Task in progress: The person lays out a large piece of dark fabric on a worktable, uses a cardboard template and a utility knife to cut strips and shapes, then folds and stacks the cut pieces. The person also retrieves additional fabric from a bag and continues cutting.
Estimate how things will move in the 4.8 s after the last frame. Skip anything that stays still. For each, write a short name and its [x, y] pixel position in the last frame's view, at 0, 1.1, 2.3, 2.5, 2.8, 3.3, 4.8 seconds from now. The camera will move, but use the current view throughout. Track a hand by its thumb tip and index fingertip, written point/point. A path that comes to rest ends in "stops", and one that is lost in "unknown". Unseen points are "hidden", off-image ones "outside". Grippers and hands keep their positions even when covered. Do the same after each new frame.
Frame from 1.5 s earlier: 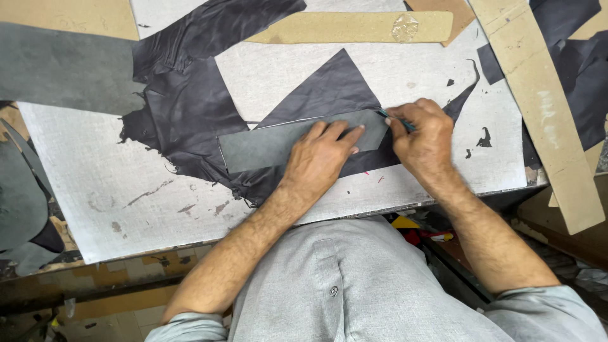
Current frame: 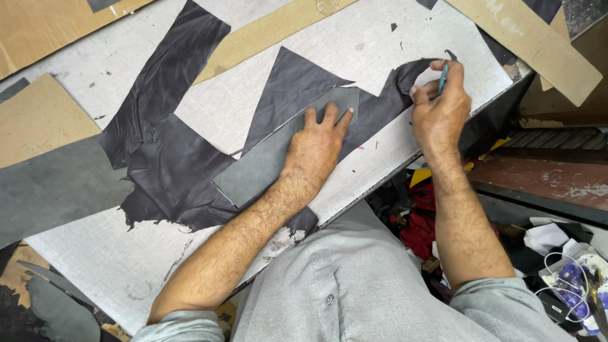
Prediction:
teal utility knife: [444, 78] [379, 175] [297, 161] [328, 136] [388, 93] [407, 64] [126, 68]
grey leather strip with pointed end: [280, 150] [280, 150] [280, 150] [280, 150] [280, 150] [280, 150] [216, 194]
long dark leather offcut: [176, 62] [176, 62] [176, 62] [176, 62] [176, 62] [176, 62] [180, 35]
small tapered leather scrap: [410, 76] [411, 67] [411, 67] [411, 67] [411, 67] [464, 18] hidden
left hand: [321, 144]/[348, 109] [324, 132]/[350, 101] [261, 202]/[243, 179] [261, 200]/[244, 175] [265, 198]/[249, 172] [280, 193]/[247, 157] [204, 197]/[196, 182]
right hand: [410, 90]/[428, 70] [380, 186]/[370, 169] [275, 184]/[258, 183] [305, 159]/[287, 160] [357, 113]/[345, 119] [387, 80]/[396, 52] [134, 93]/[123, 75]

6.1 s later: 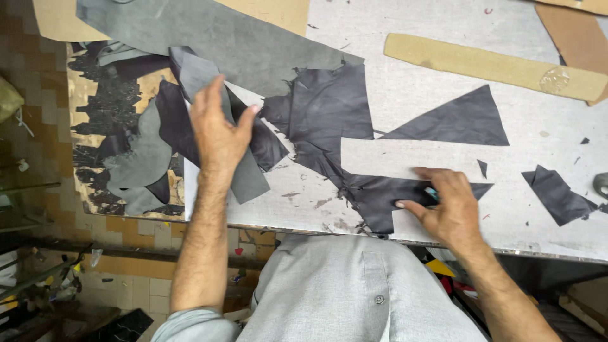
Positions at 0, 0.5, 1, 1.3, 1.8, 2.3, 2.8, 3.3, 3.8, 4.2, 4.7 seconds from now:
teal utility knife: [431, 193] [523, 126] [585, 190] [604, 160] [561, 190] [604, 184] outside [573, 246] [517, 296] [518, 296] [516, 179]
grey leather strip with pointed end: [231, 133] [246, 134] stops
ragged dark leather piece: [325, 112] [375, 121] [433, 141] [453, 152] [450, 160] [411, 147] [407, 145] [404, 138] [404, 138] [415, 145] [423, 149]
long dark leather offcut: [261, 141] [277, 142] stops
triangular dark leather offcut: [461, 122] [478, 115] [523, 174] [547, 154] [575, 154] [569, 147] [569, 147] [576, 173] [503, 280] [523, 284] hidden
small tapered leather scrap: [559, 195] [559, 195] [559, 195] [559, 195] [559, 195] [559, 195] [559, 195] [581, 213] [543, 281] hidden hidden
left hand: [255, 111]/[214, 75] [350, 145]/[337, 108] [409, 153]/[401, 128] [464, 131]/[447, 86] [474, 125]/[462, 115] [434, 119]/[423, 106] [436, 134]/[442, 83] [528, 177]/[541, 175] [518, 267]/[527, 256] [427, 141]/[415, 114] [439, 120]/[439, 103]
right hand: [403, 205]/[417, 178] [487, 130]/[514, 115] [555, 187]/[561, 182] [569, 159]/[605, 142] [560, 179]/[564, 156] [482, 138]/[477, 119] [592, 192]/outside [570, 183]/[594, 154] [516, 306]/[520, 288] [513, 303]/[512, 288] [513, 188]/[531, 151]

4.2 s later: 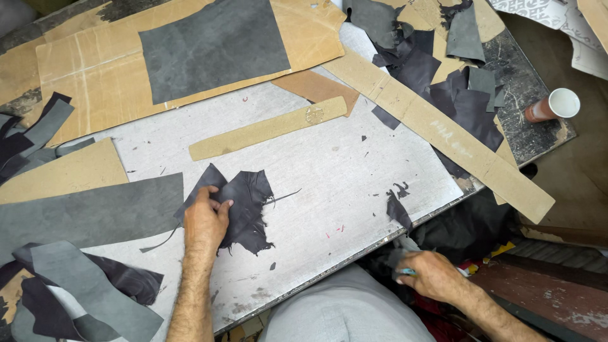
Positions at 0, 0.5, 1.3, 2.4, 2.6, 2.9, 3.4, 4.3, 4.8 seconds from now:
teal utility knife: [407, 272] [301, 198] [356, 64] [288, 56] stops
grey leather strip with pointed end: [95, 290] [95, 290] [95, 290] [95, 290] [95, 290] [80, 273] [68, 278] hidden hidden
ragged dark leather piece: [237, 209] [242, 209] [385, 32] hidden hidden hidden hidden hidden hidden
wide grey leather panel: [90, 215] [90, 215] [90, 215] [90, 215] [93, 196] [98, 190] [74, 182] hidden hidden
left hand: [232, 204]/[214, 191] [230, 186]/[218, 176] [275, 174]/[265, 164] [131, 216]/[100, 224] [93, 273]/[54, 289] [109, 285]/[66, 300] [95, 292]/[42, 304] [296, 254]/[293, 230] [370, 227]/[352, 193]
right hand: [398, 282]/[394, 269] [287, 208]/[288, 175] [328, 61]/[340, 25] [206, 156]/[193, 127] [144, 186]/[136, 151] [117, 182]/[122, 170] [46, 170]/[52, 133] [350, 322]/[354, 318] [452, 247]/[475, 248]

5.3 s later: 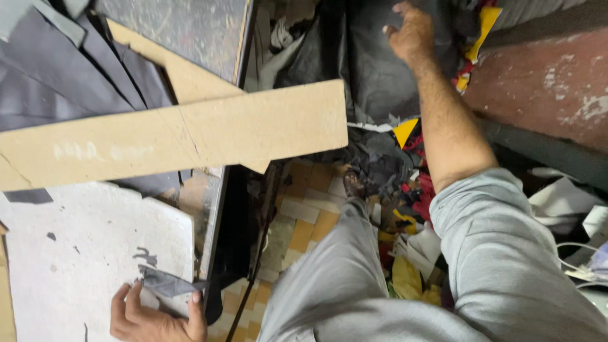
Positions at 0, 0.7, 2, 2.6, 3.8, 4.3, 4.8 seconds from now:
large dark leather hide: hidden hidden hidden [361, 137] [361, 137] [366, 5] [382, 109]
black leather hide: [380, 66] [336, 175] [346, 10] [286, 293] [222, 310] [236, 284] [248, 261]
left hand: [192, 282]/[128, 279] [185, 295]/[129, 290] unknown
right hand: [366, 25]/outside [377, 289]/[385, 279] outside outside [377, 168]/[373, 137] [381, 33]/[379, 7] [373, 129]/[383, 107]

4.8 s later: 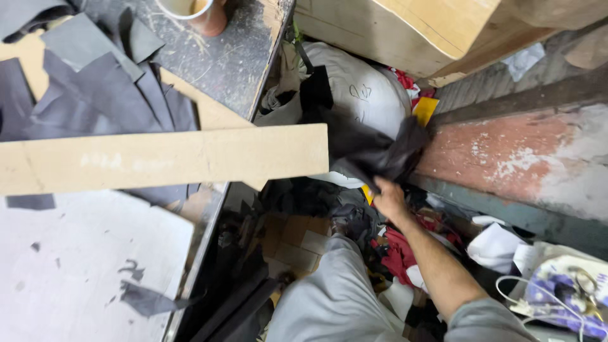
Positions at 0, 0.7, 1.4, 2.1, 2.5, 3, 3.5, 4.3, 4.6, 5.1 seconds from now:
large dark leather hide: [375, 152] outside hidden outside outside outside outside outside outside outside
black leather hide: [233, 304] [318, 263] [309, 245] stops
left hand: [148, 298]/[135, 323] [335, 271]/[288, 235] outside outside outside outside outside outside outside outside
right hand: [358, 178]/[366, 162] outside outside outside outside outside [84, 321]/[22, 310] [48, 255]/[59, 216] outside unknown

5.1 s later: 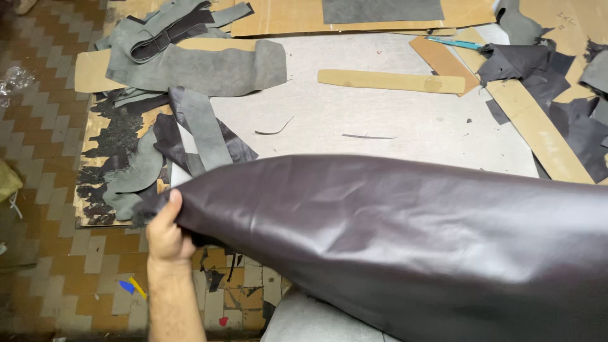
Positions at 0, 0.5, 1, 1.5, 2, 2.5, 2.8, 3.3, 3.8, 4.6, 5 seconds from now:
wide grey leather panel: [199, 69] [199, 69] [199, 69] [199, 69] [199, 69] [182, 80] [188, 82] [178, 80] [176, 65] [195, 63] [207, 64]
large dark leather hide: [399, 237] [376, 88] [344, 182] [344, 172] [386, 141] [386, 184] [365, 174] [362, 170] [351, 165] [368, 160] [363, 157]
left hand: [171, 188]/[197, 175] [39, 76]/[72, 16] [162, 254]/[151, 232] [165, 256]/[164, 243] [237, 198]/[208, 189] [217, 249]/[216, 248] [233, 247]/[214, 246] [243, 140]/[206, 128] [214, 149]/[203, 153] [225, 123]/[222, 124] [233, 124]/[225, 127]

